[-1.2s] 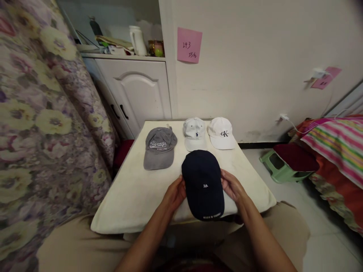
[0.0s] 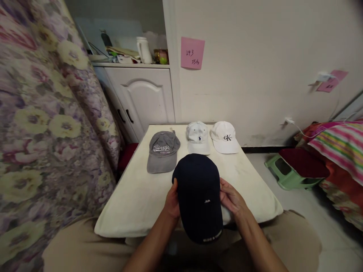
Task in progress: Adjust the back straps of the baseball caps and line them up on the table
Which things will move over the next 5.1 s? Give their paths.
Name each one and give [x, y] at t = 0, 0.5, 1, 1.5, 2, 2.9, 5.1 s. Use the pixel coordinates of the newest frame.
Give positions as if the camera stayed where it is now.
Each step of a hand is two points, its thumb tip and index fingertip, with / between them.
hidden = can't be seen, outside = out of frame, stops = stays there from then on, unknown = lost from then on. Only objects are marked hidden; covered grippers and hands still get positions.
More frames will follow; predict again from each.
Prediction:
navy baseball cap: [199, 196] [202, 196] [202, 196] [202, 197] [201, 197] [204, 194] [207, 189]
left hand: [178, 178]/[193, 179] [175, 174]/[188, 169] [179, 171]/[188, 168] [177, 171]/[184, 168] [175, 172]/[184, 169] [178, 169]/[192, 165] unknown
right hand: [218, 188]/[214, 177] [220, 187]/[217, 177] [221, 189]/[217, 179] [222, 189]/[217, 178] [222, 189]/[218, 179] [224, 189]/[221, 178] [226, 183]/[225, 175]

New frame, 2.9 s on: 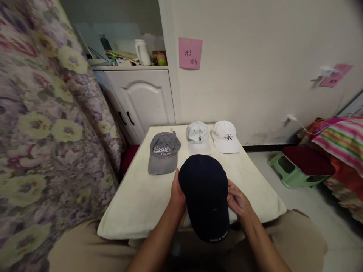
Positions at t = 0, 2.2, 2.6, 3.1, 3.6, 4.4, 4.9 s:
navy baseball cap: [205, 194] [208, 189] [209, 187] [209, 187] [208, 188] [232, 178] [246, 170]
right hand: [225, 188]/[221, 178] [227, 183]/[225, 174] [236, 186]/[235, 182] [232, 229]/[228, 228] [225, 222]/[224, 212] [253, 210]/[250, 199] [268, 197]/[266, 190]

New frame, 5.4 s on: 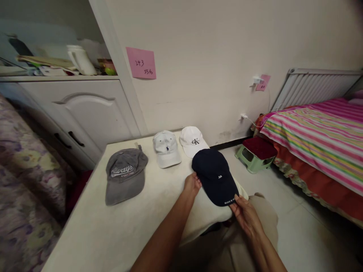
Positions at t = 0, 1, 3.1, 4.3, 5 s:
left hand: [196, 169]/[199, 168] [196, 167]/[198, 168] [199, 169]/[200, 171] [208, 188]/[205, 182] [194, 207]/[190, 198]
right hand: [234, 194]/[233, 191] [236, 198]/[240, 192] [236, 199]/[239, 195] [234, 203]/[235, 205] [218, 220]/[219, 230]

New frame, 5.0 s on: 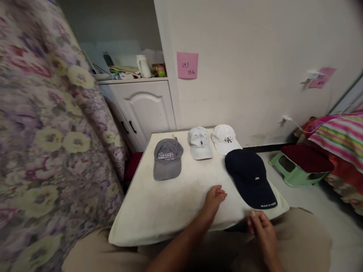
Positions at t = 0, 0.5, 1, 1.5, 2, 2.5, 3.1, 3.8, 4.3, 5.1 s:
grey 'Always' baseball cap: [168, 158] [168, 158] [168, 156] [166, 151] [160, 145] [166, 141] [200, 193] [207, 210] stops
beige baseball cap: hidden hidden hidden [175, 165] [175, 165] [175, 165] [175, 165] [167, 157] [165, 157] [159, 159]
left hand: [226, 195]/[222, 188] [165, 186]/[163, 182] [162, 175]/[160, 175] [158, 164]/[157, 159] [158, 157]/[154, 149] [164, 158]/[160, 148] [192, 214]/[192, 209] [163, 172]/[164, 166] unknown
right hand: [251, 213]/[251, 222] [213, 204]/[216, 211] [213, 203]/[216, 210] [212, 204]/[216, 211] [211, 202]/[214, 210] [212, 199]/[212, 204] [218, 197]/[213, 193] [224, 205]/[216, 196] stops

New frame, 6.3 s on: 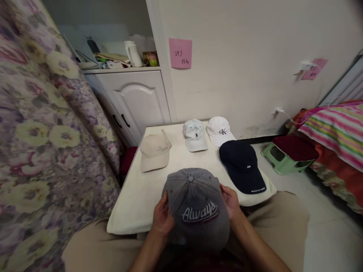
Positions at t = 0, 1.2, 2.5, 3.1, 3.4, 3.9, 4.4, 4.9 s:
grey 'Always' baseball cap: [197, 207] [196, 210] [193, 168] [204, 209] [209, 209] [211, 212] [210, 210] [208, 206]
right hand: [219, 189]/[215, 186] [218, 177]/[212, 181] [219, 160]/[210, 152] [222, 195]/[215, 195] [222, 188]/[219, 190] [217, 186]/[216, 187] [203, 185]/[204, 179] [201, 181]/[204, 181]

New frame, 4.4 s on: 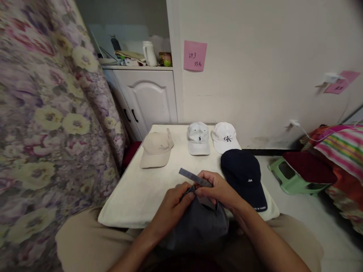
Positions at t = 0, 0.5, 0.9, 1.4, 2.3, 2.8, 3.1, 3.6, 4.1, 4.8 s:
left hand: [196, 193]/[199, 197] [192, 190]/[195, 197] [193, 191]/[197, 196] [193, 192]/[193, 197] [188, 189]/[186, 195] [186, 189]/[184, 196] [187, 190]/[185, 197] [190, 191]/[186, 199] [190, 191]/[188, 199] [191, 191]/[189, 199]
right hand: [195, 193]/[197, 187] [193, 189]/[197, 189] [193, 189]/[194, 186] [193, 190]/[196, 188] [197, 173]/[194, 181] [207, 172]/[201, 175] [209, 170]/[203, 173] [199, 178]/[199, 184] [197, 180]/[199, 185] [194, 187]/[196, 191]

